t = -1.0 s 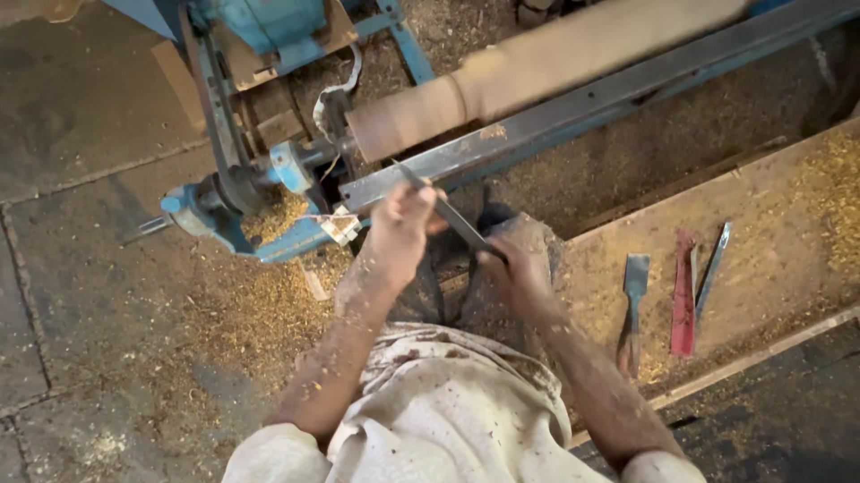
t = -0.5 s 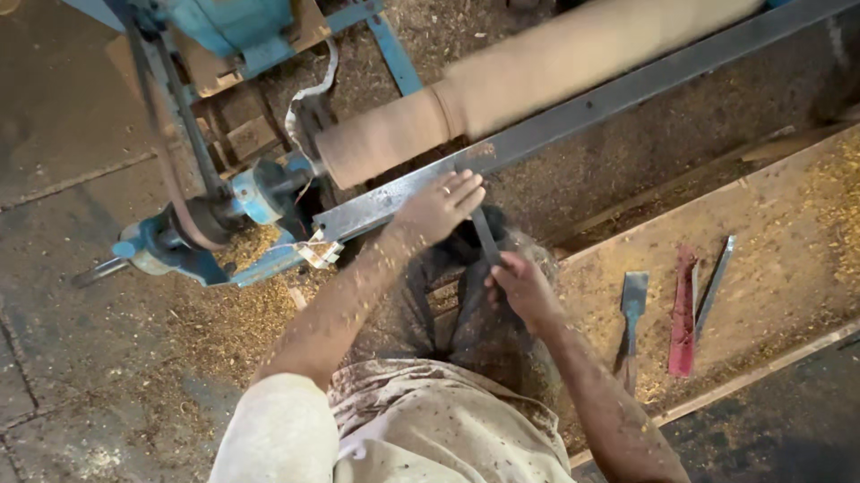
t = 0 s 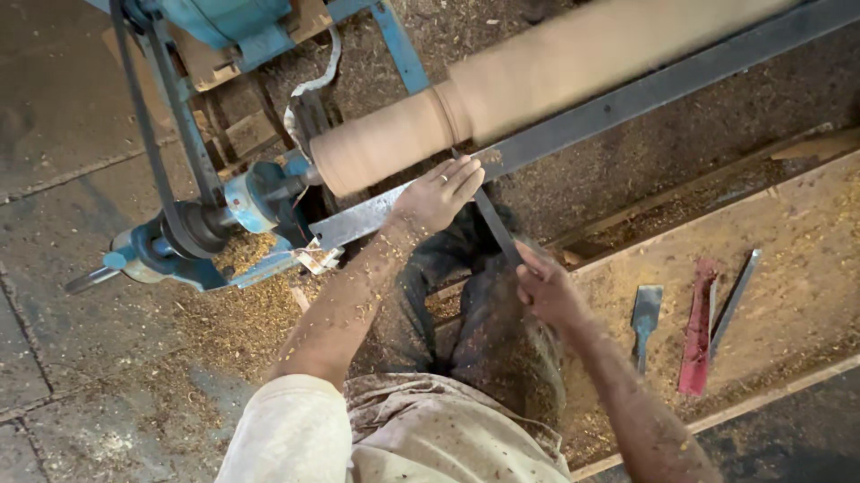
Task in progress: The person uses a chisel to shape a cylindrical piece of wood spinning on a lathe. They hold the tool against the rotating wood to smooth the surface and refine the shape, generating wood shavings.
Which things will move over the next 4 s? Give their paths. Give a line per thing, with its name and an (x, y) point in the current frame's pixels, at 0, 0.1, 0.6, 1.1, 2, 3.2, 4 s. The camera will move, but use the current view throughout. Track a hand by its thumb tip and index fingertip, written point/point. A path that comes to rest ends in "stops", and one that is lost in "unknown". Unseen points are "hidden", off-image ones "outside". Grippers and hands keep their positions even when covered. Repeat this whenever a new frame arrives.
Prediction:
long flat steel chisel: (499, 229) (500, 225) (504, 224) (507, 224) (486, 228) (437, 224) (412, 249)
left hand: (470, 198)/(478, 171) (471, 198)/(477, 171) (469, 193)/(481, 166) (470, 188)/(480, 162) (462, 192)/(473, 169) (448, 249)/(449, 260) (380, 213)/(384, 187)
right hand: (518, 271)/(515, 244) (527, 268)/(519, 240) (523, 261)/(515, 236) (528, 258)/(519, 234) (497, 275)/(496, 245) (466, 285)/(465, 295) (424, 281)/(425, 252)

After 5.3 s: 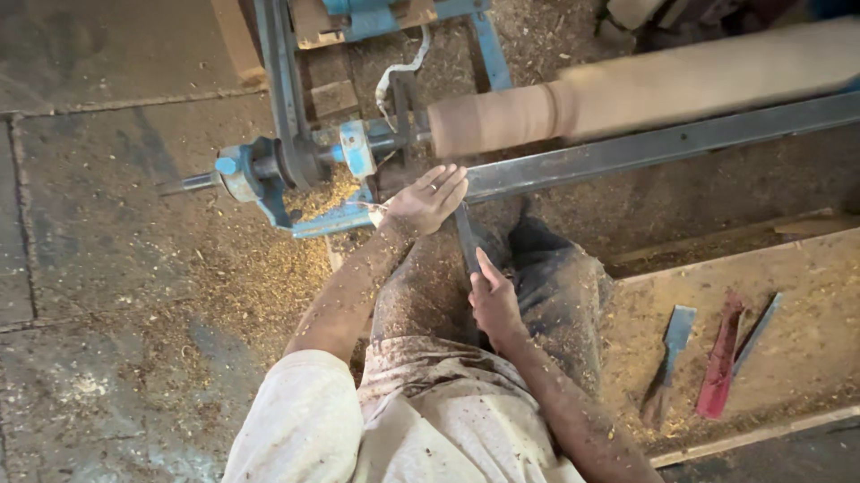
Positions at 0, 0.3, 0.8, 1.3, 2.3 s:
long flat steel chisel: (466, 239) (470, 239) (471, 237) (470, 239) (446, 232)
left hand: (451, 205)/(463, 181) (453, 205)/(463, 180) (452, 204)/(463, 180) (451, 205)/(462, 179) (445, 194)/(444, 171)
right hand: (473, 277)/(475, 253) (478, 277)/(479, 251) (481, 274)/(479, 249) (484, 272)/(482, 248) (453, 271)/(457, 240)

